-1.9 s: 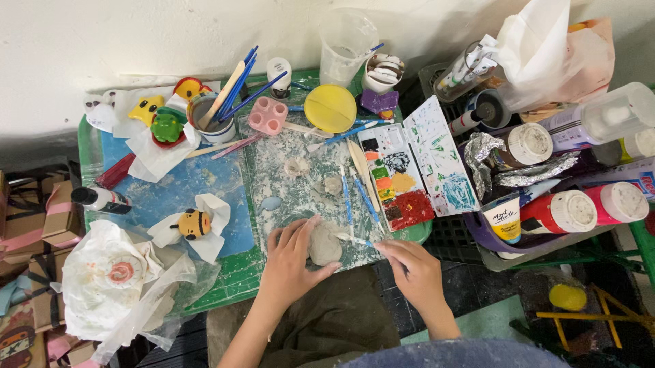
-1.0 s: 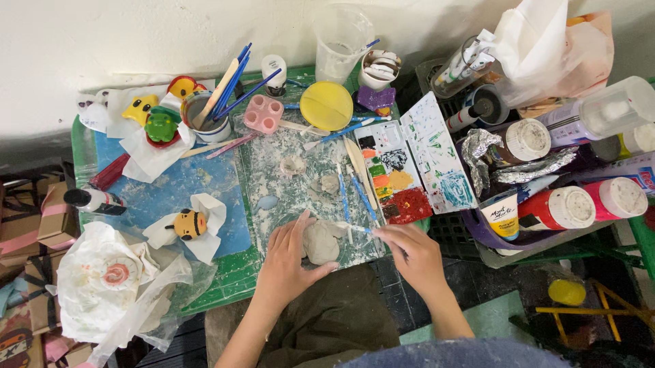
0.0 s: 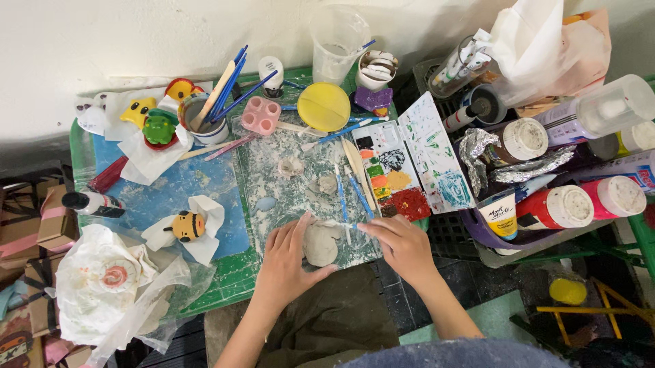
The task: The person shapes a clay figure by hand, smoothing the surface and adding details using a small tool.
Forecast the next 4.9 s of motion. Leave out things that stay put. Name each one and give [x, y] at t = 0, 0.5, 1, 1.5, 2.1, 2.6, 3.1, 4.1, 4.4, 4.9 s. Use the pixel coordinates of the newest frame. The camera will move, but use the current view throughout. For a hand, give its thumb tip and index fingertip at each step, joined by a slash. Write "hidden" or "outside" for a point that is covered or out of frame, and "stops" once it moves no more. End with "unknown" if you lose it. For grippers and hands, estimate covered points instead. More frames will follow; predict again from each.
blue sculpting tool with white tip: [350, 226] [369, 241] [351, 232] [363, 244] [367, 255] [352, 264] [348, 229] [346, 237] [360, 240] [349, 241]
right hand: [378, 234]/[361, 224] [390, 249]/[379, 240] [380, 241]/[361, 230] [388, 253]/[375, 241] [392, 262]/[378, 252] [380, 277]/[358, 261] [375, 240]/[354, 228] [367, 250]/[352, 237] [382, 252]/[365, 239] [370, 251]/[356, 243]

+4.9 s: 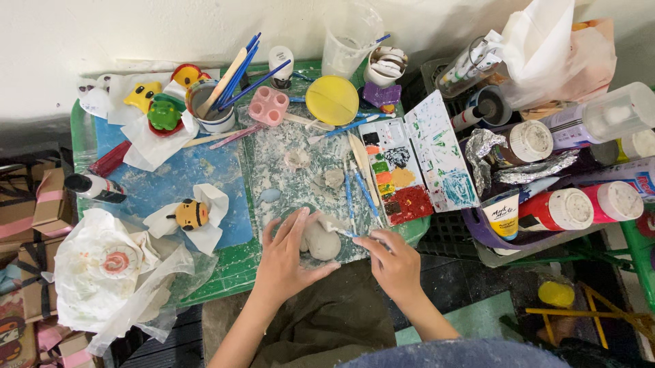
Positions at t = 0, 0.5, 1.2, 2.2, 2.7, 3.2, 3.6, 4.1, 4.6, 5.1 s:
blue sculpting tool with white tip: [352, 235] [379, 234] [368, 235] [353, 248] [350, 244] [349, 232] [350, 242] [346, 262] [370, 232] [379, 243]
left hand: [336, 265]/[303, 209] [336, 265]/[298, 207] [339, 268]/[317, 220] [332, 263]/[300, 206] [332, 264]/[296, 204] [333, 264]/[298, 204] [337, 263]/[292, 204] [333, 263]/[295, 209] stops
right hand: [373, 245]/[359, 237] [388, 242]/[382, 229] [371, 242]/[367, 225] [366, 261]/[361, 248] [363, 259]/[355, 245] [362, 246]/[356, 233] [364, 254]/[357, 243] [362, 277]/[353, 266] [375, 238]/[370, 228] [387, 252]/[382, 240]

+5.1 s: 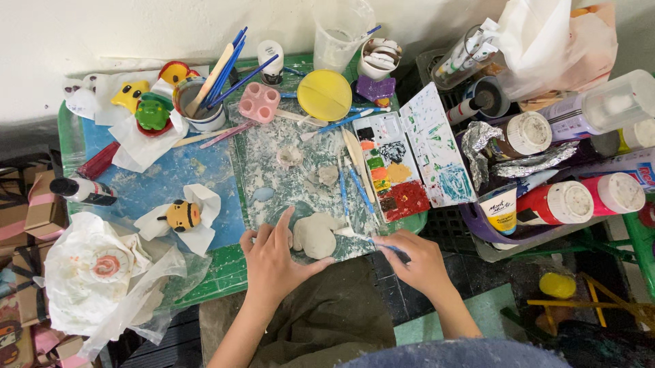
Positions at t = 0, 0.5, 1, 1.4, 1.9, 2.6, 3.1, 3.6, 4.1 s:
blue sculpting tool with white tip: [375, 240] [374, 244] [371, 238] [368, 226] [374, 229] [348, 235] [332, 242] [333, 234] [331, 227]
right hand: [383, 249]/[377, 238] [382, 251]/[378, 240] [381, 246]/[375, 234] [374, 233]/[370, 219] [384, 238]/[380, 224] [363, 242]/[353, 230] [356, 253]/[338, 243] [349, 239]/[341, 233] [341, 227]/[333, 224]

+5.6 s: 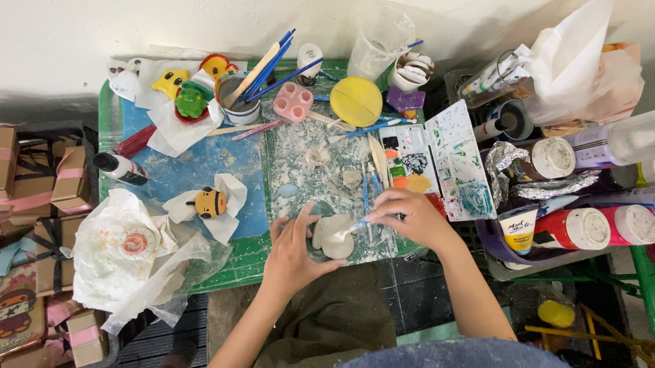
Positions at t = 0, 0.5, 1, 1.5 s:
blue sculpting tool with white tip: [363, 223] [402, 186] [381, 164] [380, 160]
left hand: [343, 266]/[308, 203] [348, 265]/[310, 204] [331, 240]/[314, 209] [348, 188]/[351, 176]
right hand: [372, 225]/[366, 218] [408, 193]/[405, 182] [351, 189]/[353, 178] [365, 182]/[359, 177]

